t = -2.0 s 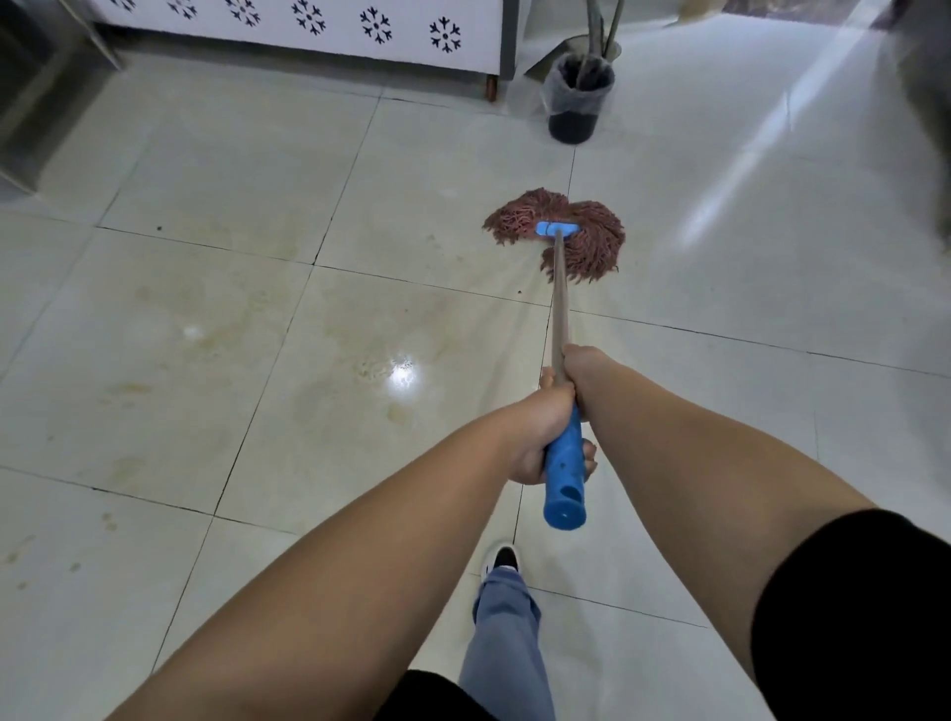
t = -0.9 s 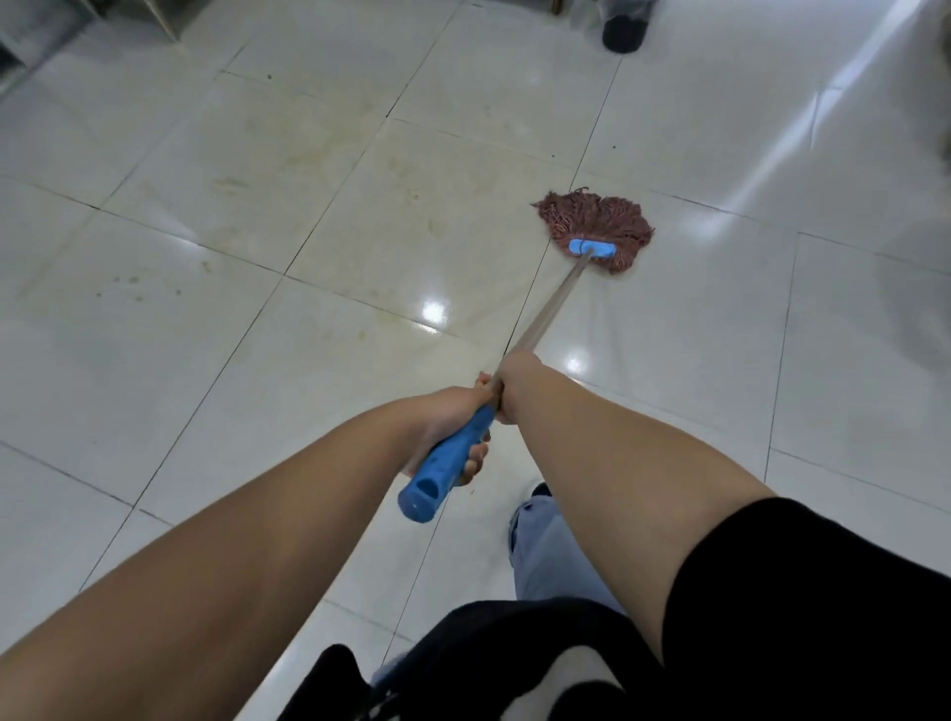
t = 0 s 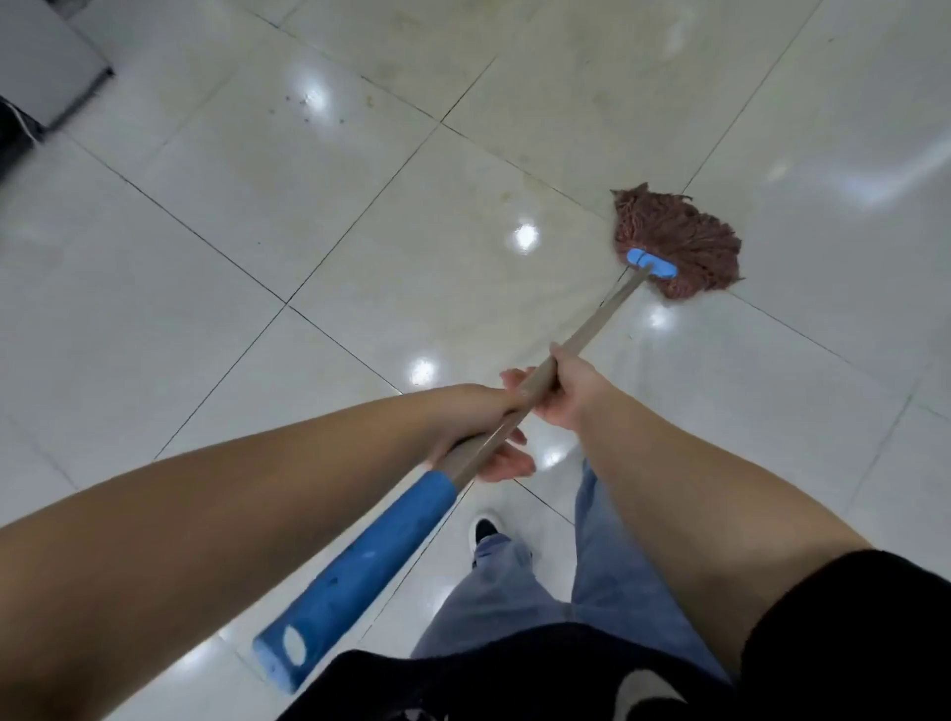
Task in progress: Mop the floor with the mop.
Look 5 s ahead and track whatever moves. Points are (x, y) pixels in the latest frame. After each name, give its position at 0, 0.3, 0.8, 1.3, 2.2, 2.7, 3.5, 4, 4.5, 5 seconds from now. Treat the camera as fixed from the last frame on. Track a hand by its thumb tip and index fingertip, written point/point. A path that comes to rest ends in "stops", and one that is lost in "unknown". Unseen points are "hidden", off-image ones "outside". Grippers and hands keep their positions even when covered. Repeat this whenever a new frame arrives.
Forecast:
string mop with blue grip: (594, 323) (704, 255) (835, 93) (690, 90) (362, 156) (471, 7) outside outside outside outside
left hand: (541, 390)/(526, 444) (670, 316)/(658, 362) (820, 119)/(809, 148) (625, 140)/(608, 159) (279, 228)/(250, 261) (416, 24)/(386, 51) outside outside outside outside
right hand: (544, 343)/(530, 368) (645, 291)/(638, 309) (790, 141)/(782, 141) (642, 148)/(618, 153) (349, 210)/(323, 227) (449, 71)/(429, 78) outside outside outside outside

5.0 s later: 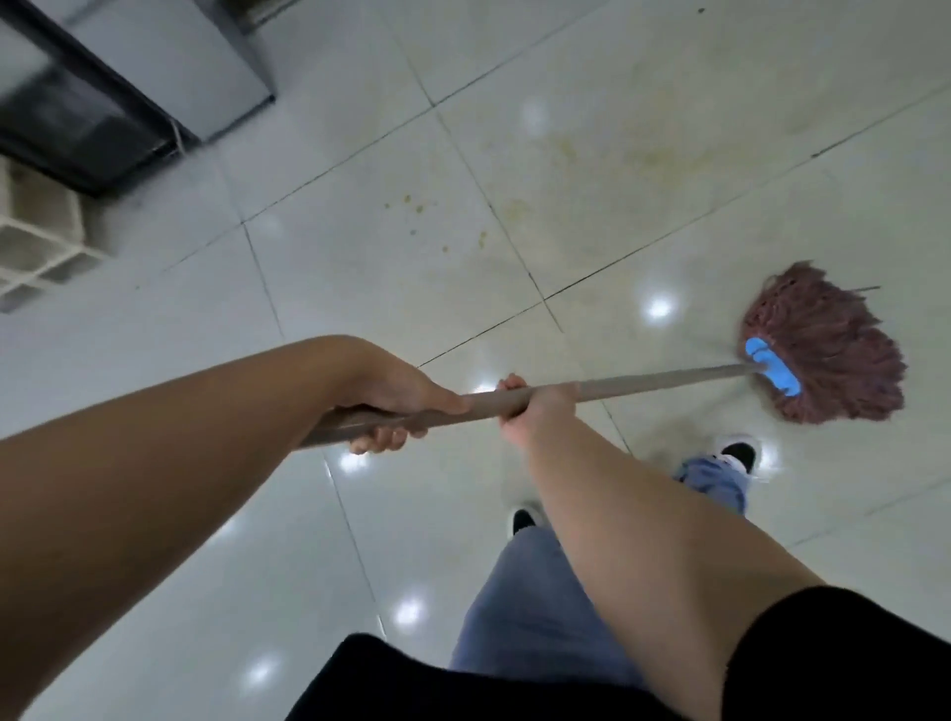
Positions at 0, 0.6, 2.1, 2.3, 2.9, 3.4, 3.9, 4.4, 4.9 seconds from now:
string mop with blue grip: (632, 385) (562, 450) outside outside (447, 642) (597, 222) (388, 292) (120, 339) (308, 249)
left hand: (470, 408)/(411, 428) (410, 544)/(340, 596) outside outside outside (552, 278)/(517, 303) (288, 321)/(230, 344) outside (166, 311)/(112, 343)
right hand: (561, 368)/(521, 380) (500, 450)/(458, 469) outside outside (431, 623)/(414, 644) (571, 254)/(550, 263) (384, 300)/(353, 308) (139, 360)/(106, 372) (301, 281)/(278, 294)

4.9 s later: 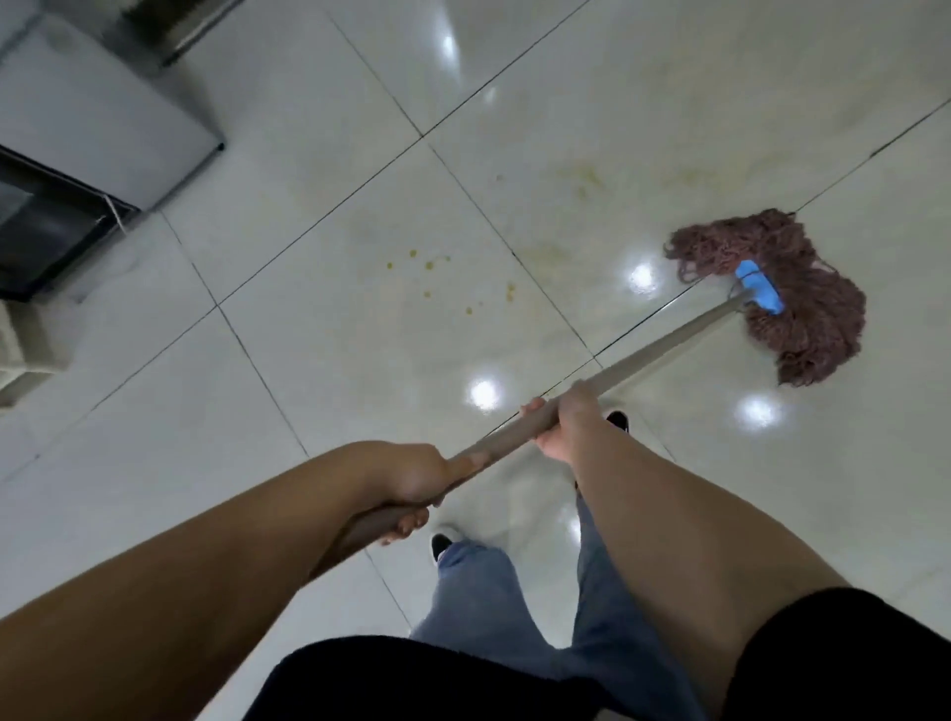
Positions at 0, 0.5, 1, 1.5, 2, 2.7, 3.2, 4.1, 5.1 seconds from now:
string mop with blue grip: (635, 361) outside (804, 148) (322, 247) (365, 201) outside outside (287, 96) outside
left hand: (490, 458)/(433, 504) outside/(915, 221) (674, 201)/(628, 224) (204, 299)/(135, 345) (273, 250)/(211, 280) outside/(682, 5) outside (167, 154)/(111, 184) outside
right hand: (566, 373)/(545, 392) (919, 181)/(899, 182) (695, 198)/(680, 214) (301, 275)/(276, 296) (336, 234)/(322, 245) (716, 19)/(698, 18) (809, 7)/(789, 12) (272, 150)/(251, 167) outside

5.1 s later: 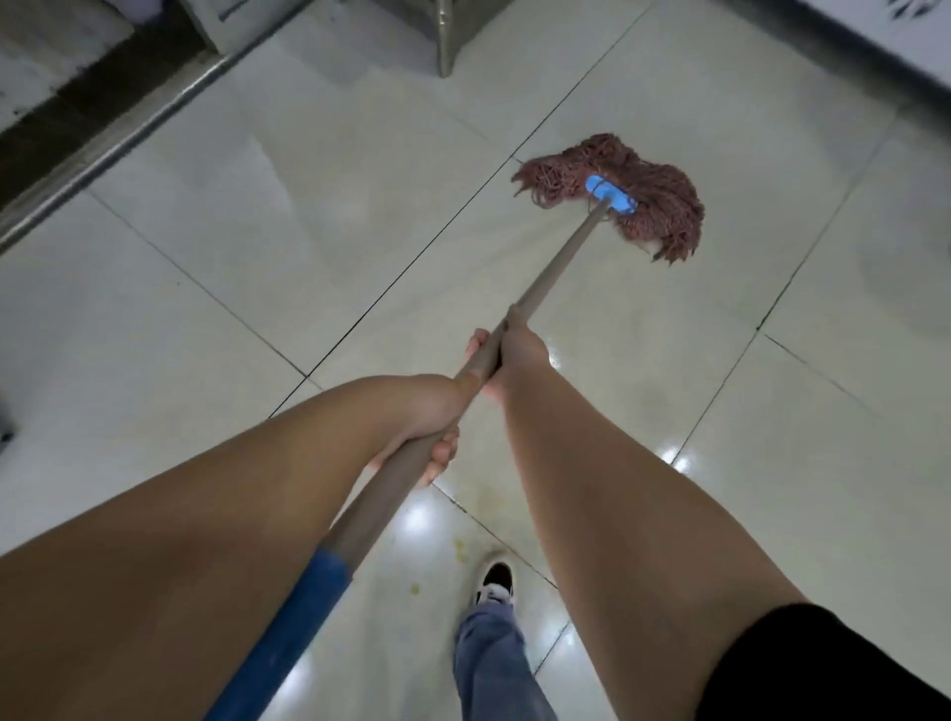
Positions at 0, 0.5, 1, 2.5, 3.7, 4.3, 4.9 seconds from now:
string mop with blue grip: (547, 277) (625, 246) (367, 537) (612, 537) outside outside outside
left hand: (498, 351)/(454, 424) (584, 323)/(555, 363) (219, 700)/outside (583, 697)/outside unknown
right hand: (498, 308)/(487, 327) (576, 287)/(567, 308) (301, 589)/(291, 628) (589, 514)/(576, 521) outside outside outside

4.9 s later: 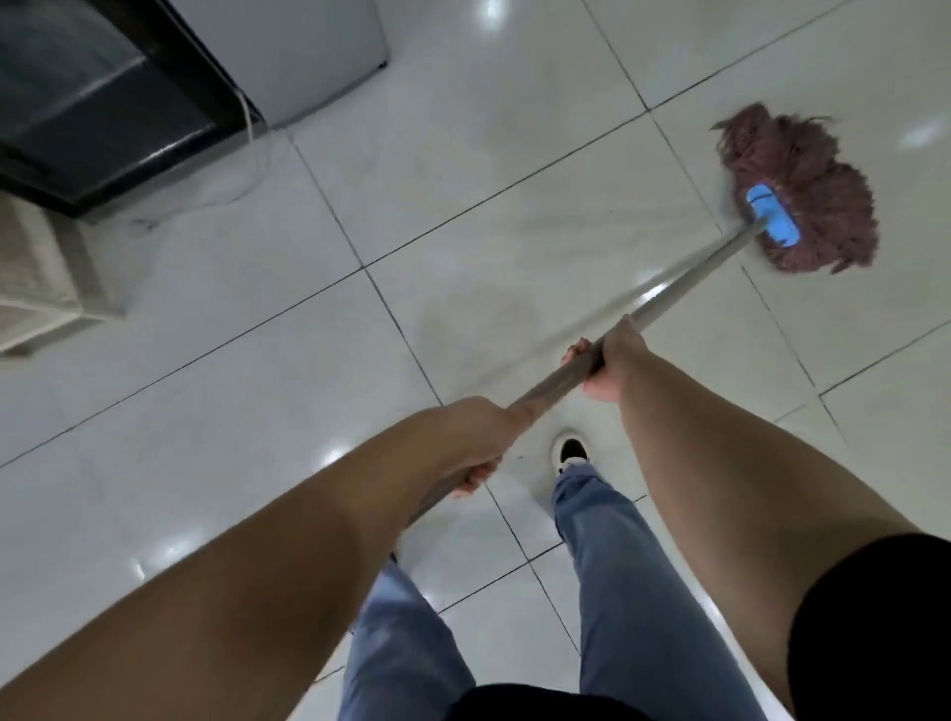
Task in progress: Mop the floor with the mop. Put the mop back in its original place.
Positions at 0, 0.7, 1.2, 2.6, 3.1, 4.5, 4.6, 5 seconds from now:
string mop with blue grip: (669, 294) outside (270, 309) (402, 364) (612, 393) hidden hidden hidden
left hand: (540, 400)/(500, 447) outside outside (93, 433)/outside (429, 412)/(284, 449) unknown
right hand: (609, 308)/(588, 335) outside (271, 312)/(203, 339) (393, 339)/(352, 352) (557, 373)/(490, 354) unknown

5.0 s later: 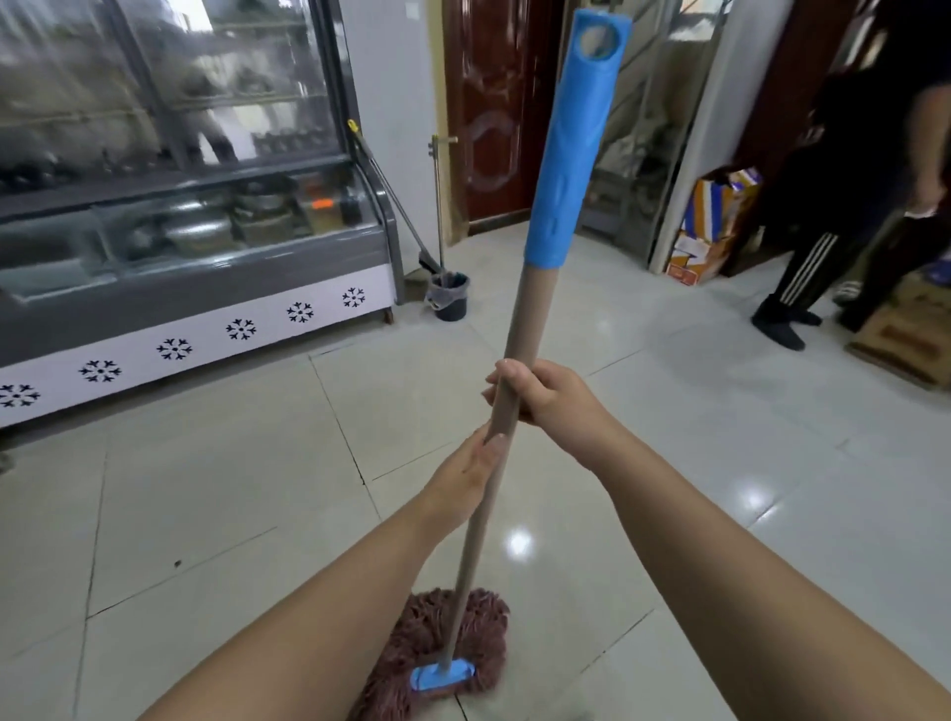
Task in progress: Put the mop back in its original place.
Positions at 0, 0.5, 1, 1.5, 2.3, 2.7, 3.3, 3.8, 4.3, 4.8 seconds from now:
string mop with blue grip: (493, 461) (609, 302) (625, 149) (661, 60) (622, 24) (577, 8) (512, 5) (454, 3) (401, 36) (384, 69)
left hand: (512, 428)/(519, 408) (605, 295)/(610, 328) (626, 116)/(632, 145) (663, 6)/(671, 19) outside outside outside outside (390, 20)/(392, 30) (371, 53)/(365, 63)
right hand: (488, 356)/(485, 382) (619, 233)/(613, 259) (646, 47)/(632, 76) outside outside outside outside outside (389, 5)/(392, 3) (367, 47)/(368, 43)

